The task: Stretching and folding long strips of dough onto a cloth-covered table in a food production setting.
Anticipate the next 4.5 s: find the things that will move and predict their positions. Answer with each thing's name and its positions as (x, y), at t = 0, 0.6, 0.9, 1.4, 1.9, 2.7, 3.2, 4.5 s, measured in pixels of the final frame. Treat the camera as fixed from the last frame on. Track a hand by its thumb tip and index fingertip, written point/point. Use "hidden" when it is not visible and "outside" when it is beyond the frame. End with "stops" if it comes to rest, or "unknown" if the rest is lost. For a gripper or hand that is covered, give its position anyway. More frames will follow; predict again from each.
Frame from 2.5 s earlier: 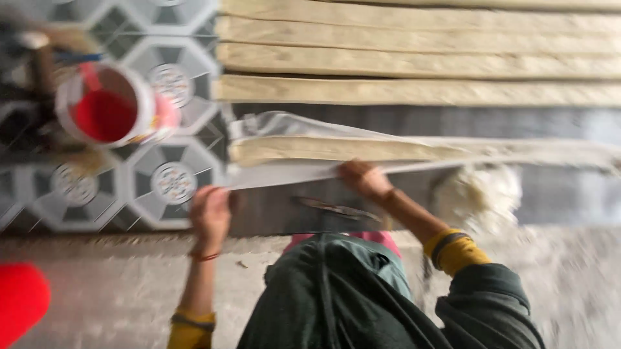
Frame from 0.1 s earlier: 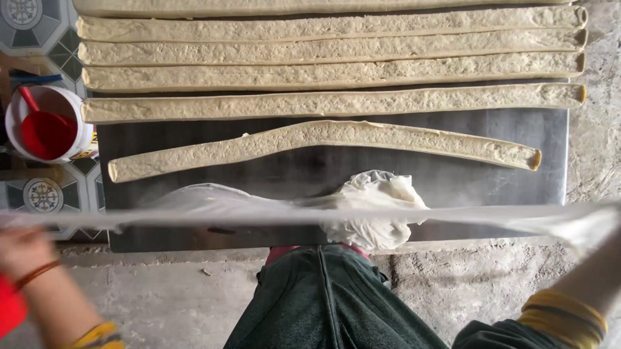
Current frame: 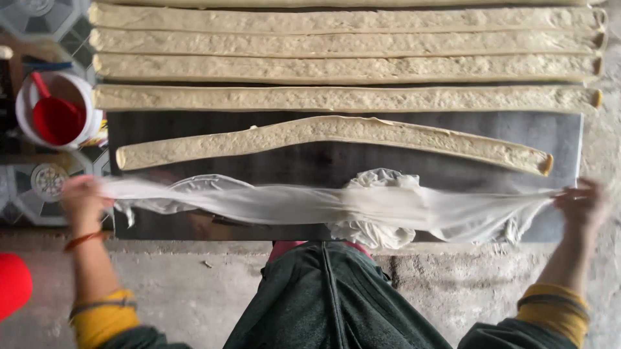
long dough strip: (335, 129) (339, 124) (332, 124) (330, 126) (313, 128) (287, 124) (308, 127) (332, 127)
left hand: (91, 185)/(87, 187) (325, 143)/(324, 108) (308, 137)/(308, 104) (236, 151)/(221, 114) (165, 162)/(153, 134) (134, 141)/(111, 107) (160, 141)/(145, 115) (316, 139)/(326, 110)
right hand: (559, 189)/(572, 182) (353, 142)/(348, 110) (329, 135)/(316, 105) (251, 146)/(232, 113) (184, 154)/(164, 126) (150, 138)/(116, 110) (168, 140)/(150, 113) (326, 134)/(325, 109)

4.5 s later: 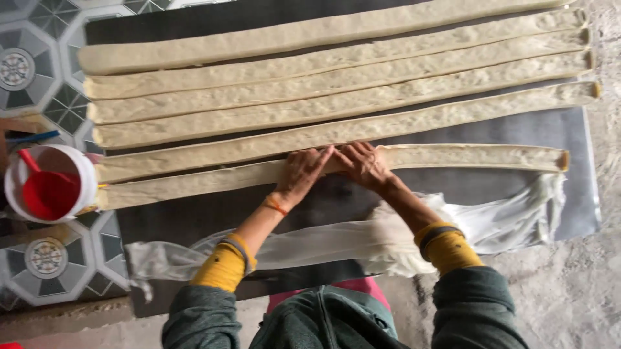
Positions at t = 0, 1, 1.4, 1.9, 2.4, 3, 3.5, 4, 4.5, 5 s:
long dough strip: (335, 161) (321, 166) (350, 160) (352, 160) (352, 160) (331, 162) (330, 167) (344, 163) (345, 159) (353, 156)
long white cloth: (344, 242) (344, 242) (344, 242) (344, 242) (374, 250) (360, 244) stops
left hand: (323, 177)/(331, 150) (453, 167)/(484, 132) (498, 162)/(534, 127) (444, 183)/(446, 176) (409, 234)/(404, 235) (223, 199)/(207, 175) (244, 188)/(233, 163) (293, 185)/(294, 156) (363, 172)/(380, 141) (430, 158)/(458, 127)
right hand: (335, 173)/(331, 149) (476, 167)/(496, 129) (533, 167)/(556, 132) (533, 200)/(536, 180) (421, 238)/(418, 230) (266, 197)/(252, 174) (252, 187)/(231, 170) (299, 179)/(290, 160) (374, 166)/(377, 139) (453, 151)/(456, 127)

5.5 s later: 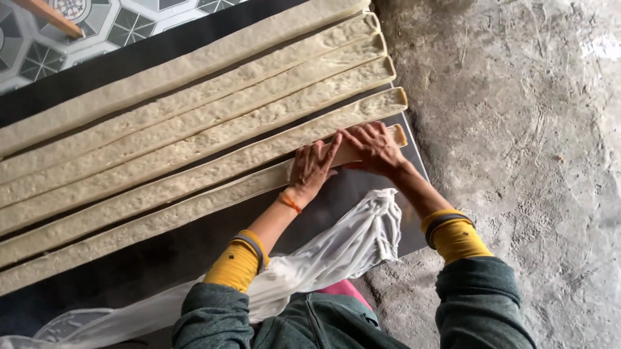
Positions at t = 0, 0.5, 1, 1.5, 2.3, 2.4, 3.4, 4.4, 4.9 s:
long dough strip: (199, 207) (219, 198) (229, 190) (191, 213) (201, 208) (200, 208) (185, 209) (152, 227) (163, 213)
left hand: (333, 170)/(340, 137) (378, 155)/(392, 119) (394, 138)/(408, 110) (327, 210)/(324, 190) (344, 198)/(341, 175) (335, 201)/(332, 179) (179, 255)/(172, 239) (57, 297)/(39, 286) outside
right hand: (342, 166)/(339, 135) (394, 152)/(395, 114) (403, 140)/(406, 110) (346, 195)/(338, 177) (384, 167)/(379, 153) (390, 163)/(387, 146) (206, 254)/(195, 241) (73, 296)/(46, 286) (31, 328)/(9, 315)

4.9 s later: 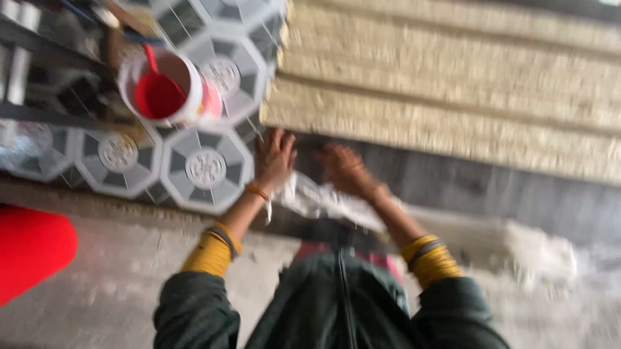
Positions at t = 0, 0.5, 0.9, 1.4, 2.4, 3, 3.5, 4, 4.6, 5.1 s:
long white cloth: (451, 238) (467, 231) (560, 267) (546, 252) (516, 252) (516, 252) (516, 252) (516, 252) hidden hidden
pair of dark knives: (358, 226) (358, 226) (358, 226) (358, 226) (358, 229) (334, 210) (379, 50) (379, 33) (325, 42) hidden
left hand: (296, 155)/(293, 139) (278, 183)/(282, 178) (519, 290)/(538, 287) (493, 271)/(528, 235) (357, 233)/(361, 226) (332, 217)/(336, 202) (373, 63)/(385, 40) (372, 44)/(381, 17) (83, 178)/(73, 173) outside
right hand: (329, 173)/(321, 152) (408, 213)/(410, 209) outside (586, 247)/(595, 243) (421, 245)/(420, 231) (355, 230)/(353, 220) (393, 191)/(391, 180) (405, 190)/(401, 181) (246, 165)/(242, 157) (11, 134)/(8, 129)

